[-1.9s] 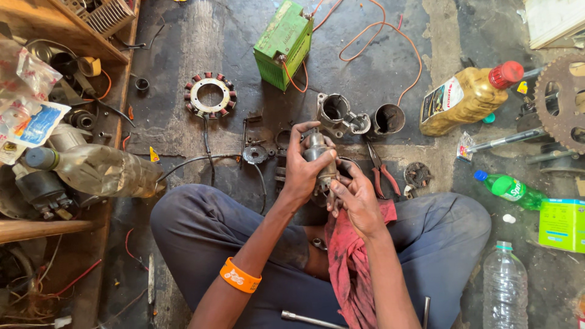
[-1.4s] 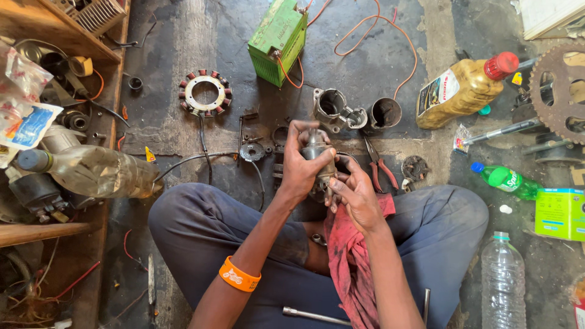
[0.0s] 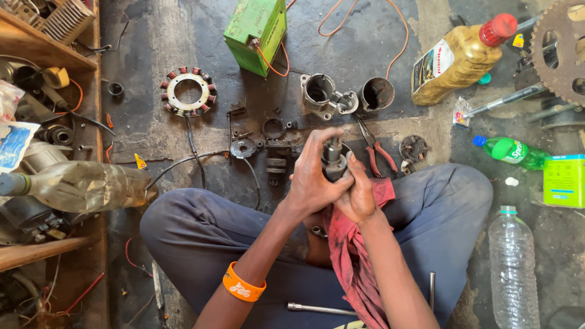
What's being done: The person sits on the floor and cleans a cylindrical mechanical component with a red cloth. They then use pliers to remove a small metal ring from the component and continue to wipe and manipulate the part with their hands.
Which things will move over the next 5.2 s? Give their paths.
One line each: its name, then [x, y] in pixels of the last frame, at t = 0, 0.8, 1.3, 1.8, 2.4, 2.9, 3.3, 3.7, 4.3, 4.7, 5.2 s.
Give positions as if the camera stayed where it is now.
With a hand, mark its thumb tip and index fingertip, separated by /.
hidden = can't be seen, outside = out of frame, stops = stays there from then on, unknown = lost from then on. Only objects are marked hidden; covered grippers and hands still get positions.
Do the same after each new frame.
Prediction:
cylindrical metal motor armature: [334, 162] [332, 163] [331, 162] [331, 161] [331, 163] [331, 160] [329, 158] [338, 177] [343, 181] [331, 168] [296, 162]
left hand: [350, 169]/[337, 130] [350, 167]/[341, 139] [348, 166]/[342, 142] [346, 167]/[341, 138] [348, 162]/[340, 150] [345, 160]/[338, 146] [345, 160]/[339, 134] [351, 181]/[357, 139] [354, 192]/[364, 140] [338, 160]/[336, 150] [268, 123]/[305, 122]
right hand: [351, 156]/[330, 147] [350, 154]/[329, 145] [349, 154]/[328, 145] [348, 155]/[324, 148] [353, 150]/[325, 145] [352, 151]/[325, 148] [351, 152]/[324, 147] [359, 164]/[330, 149] [359, 162]/[340, 151] [350, 160]/[333, 158] [306, 192]/[301, 183]

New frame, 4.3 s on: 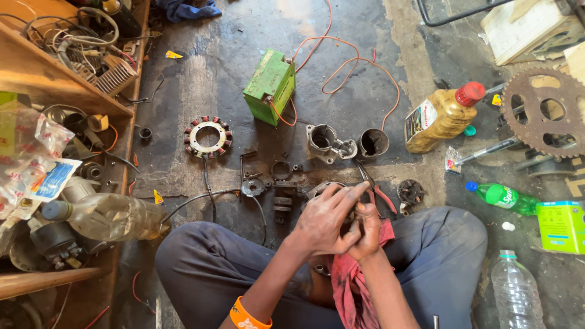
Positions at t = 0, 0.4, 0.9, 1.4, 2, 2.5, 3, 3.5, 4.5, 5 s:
cylindrical metal motor armature: [347, 219] [337, 207] [306, 200] [308, 203] [311, 203] [313, 203] [312, 202] [313, 202] [245, 178] [275, 146]
left hand: [357, 227]/[364, 182] [343, 199]/[340, 190] [283, 166]/[314, 165] [286, 172]/[315, 182] [297, 174]/[310, 175] [302, 172]/[313, 168] [299, 168]/[314, 170] [299, 166]/[310, 172] [218, 155]/[234, 158] [292, 151]/[274, 137]
right hand: [362, 203]/[344, 193] [353, 200]/[338, 199] [314, 229]/[309, 221] [316, 225]/[316, 208] [315, 225]/[316, 214] [317, 224]/[316, 215] [318, 223]/[317, 214] [314, 225]/[314, 218] [343, 198]/[337, 194] [345, 196]/[339, 194]

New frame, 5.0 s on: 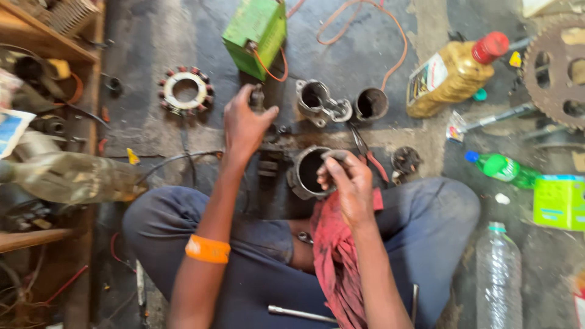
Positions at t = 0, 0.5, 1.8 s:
cylindrical metal motor armature: [256, 102] [257, 107] [254, 115]
left hand: [275, 109]/[254, 91] [268, 113]/[253, 90] [262, 137]/[251, 122]
right hand: [331, 162]/[325, 160] [326, 165]/[322, 161] [362, 126]/[379, 112]

